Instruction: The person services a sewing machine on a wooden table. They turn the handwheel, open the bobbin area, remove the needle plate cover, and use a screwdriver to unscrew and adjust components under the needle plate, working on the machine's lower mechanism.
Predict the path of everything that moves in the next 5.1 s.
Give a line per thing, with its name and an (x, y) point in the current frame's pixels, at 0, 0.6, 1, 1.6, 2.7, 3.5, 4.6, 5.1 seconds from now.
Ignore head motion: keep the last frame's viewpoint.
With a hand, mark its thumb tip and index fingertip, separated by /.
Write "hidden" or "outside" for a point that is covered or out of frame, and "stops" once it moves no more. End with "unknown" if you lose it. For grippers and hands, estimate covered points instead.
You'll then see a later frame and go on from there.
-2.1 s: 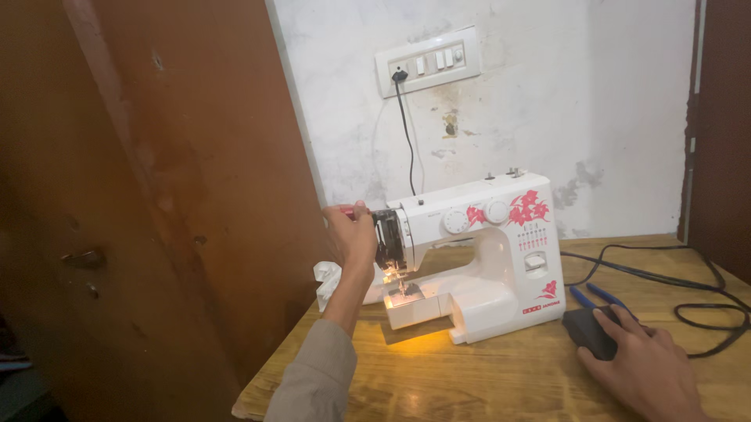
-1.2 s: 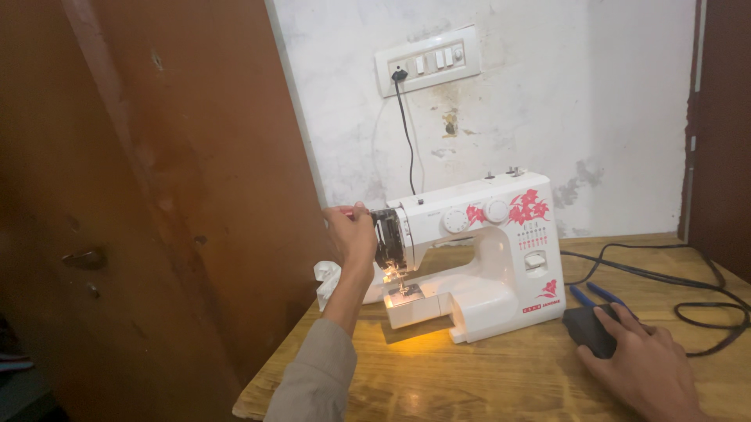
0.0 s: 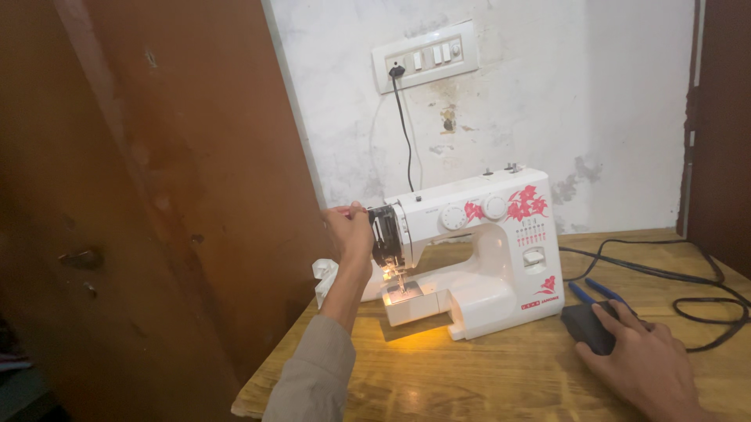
small red-handled screwdriver: (353, 213) (353, 213) (350, 212) (348, 215) (358, 283) (366, 299) hidden hidden
left hand: (357, 206)/(349, 213) (358, 205)/(349, 213) (358, 204)/(347, 213) (356, 202)/(350, 210) (372, 275)/(372, 275) (394, 290)/(383, 287) (392, 291)/(385, 324) (392, 293)/(392, 321)
right hand: (583, 352)/(604, 309) (582, 352)/(606, 310) (580, 350)/(603, 306) (581, 352)/(604, 307) (581, 345)/(598, 300) (588, 349)/(601, 303) (450, 342)/(445, 292) (445, 333)/(442, 283)

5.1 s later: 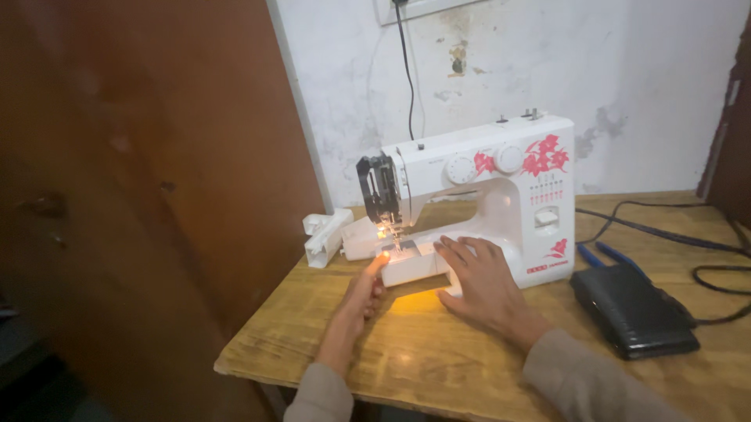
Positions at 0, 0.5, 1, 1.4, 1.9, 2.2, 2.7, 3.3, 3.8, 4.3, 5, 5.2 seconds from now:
white hinged bobbin cover: (410, 270) (410, 270) (410, 270) (412, 272) (408, 282) (411, 284) (411, 294) (410, 293) (419, 296) stops
left hand: (387, 251)/(386, 280) (387, 249)/(385, 275) (392, 254)/(391, 283) (389, 256)/(384, 289) (395, 274)/(377, 292) (398, 286)/(393, 296) (405, 306)/(404, 289) (409, 304)/(394, 278) (397, 269)/(392, 290) (392, 274)/(383, 283) (393, 266)/(384, 292) (392, 266)/(388, 288)
right hand: (441, 293)/(440, 243) (445, 293)/(444, 242) (448, 290)/(447, 243) (440, 288)/(433, 248) (438, 283)/(426, 266) (443, 294)/(433, 285) (440, 303)/(436, 300) (439, 306)/(436, 304) (536, 282)/(550, 242) (584, 300)/(608, 251) (588, 307)/(602, 256) (586, 306)/(602, 257)

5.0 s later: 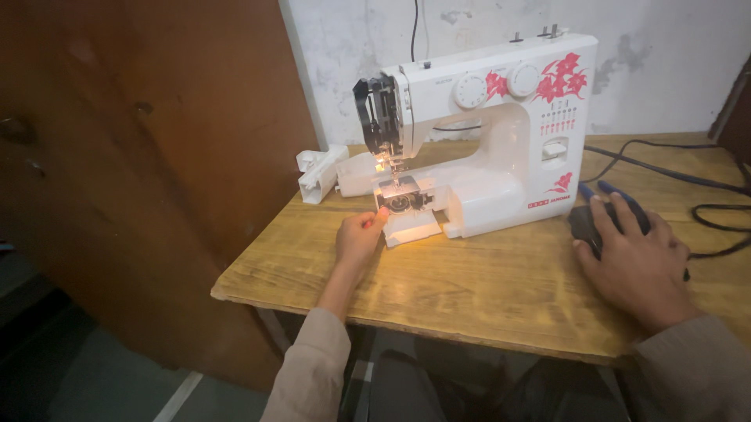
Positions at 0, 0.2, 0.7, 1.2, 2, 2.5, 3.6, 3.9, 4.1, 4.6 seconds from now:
small red-handled screwdriver: (366, 224) (366, 224) (363, 225) (363, 224) (354, 238) hidden hidden (355, 242) stops
left hand: (389, 206)/(379, 232) (388, 206)/(383, 227) (386, 205)/(383, 215) (385, 208)/(383, 217) (349, 203)/(353, 191) (362, 213)/(357, 213) (400, 203)/(392, 207) stops
right hand: (579, 248)/(599, 200) (577, 248)/(600, 200) (573, 248)/(595, 199) (573, 248)/(597, 199) (573, 250)/(596, 199) (569, 251)/(592, 199) (569, 246)/(581, 200) stops

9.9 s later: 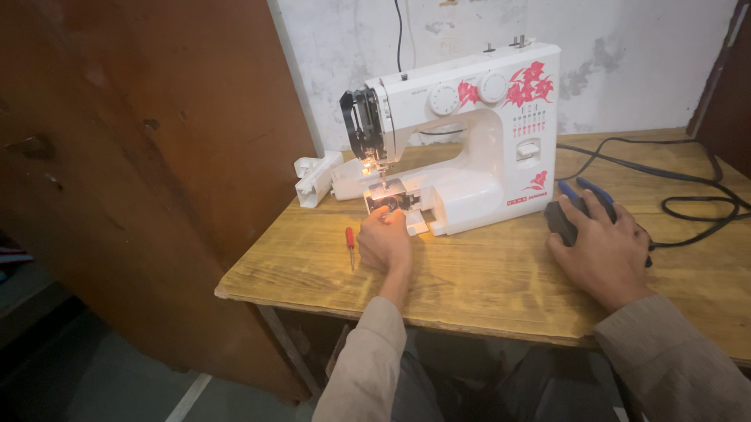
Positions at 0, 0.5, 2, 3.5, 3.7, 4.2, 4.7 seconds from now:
left hand: (400, 213)/(387, 209) (400, 213)/(388, 206) (403, 213)/(388, 203) (402, 216)/(397, 213) (402, 216)/(397, 212) (394, 222)/(387, 223) (377, 221)/(362, 221)

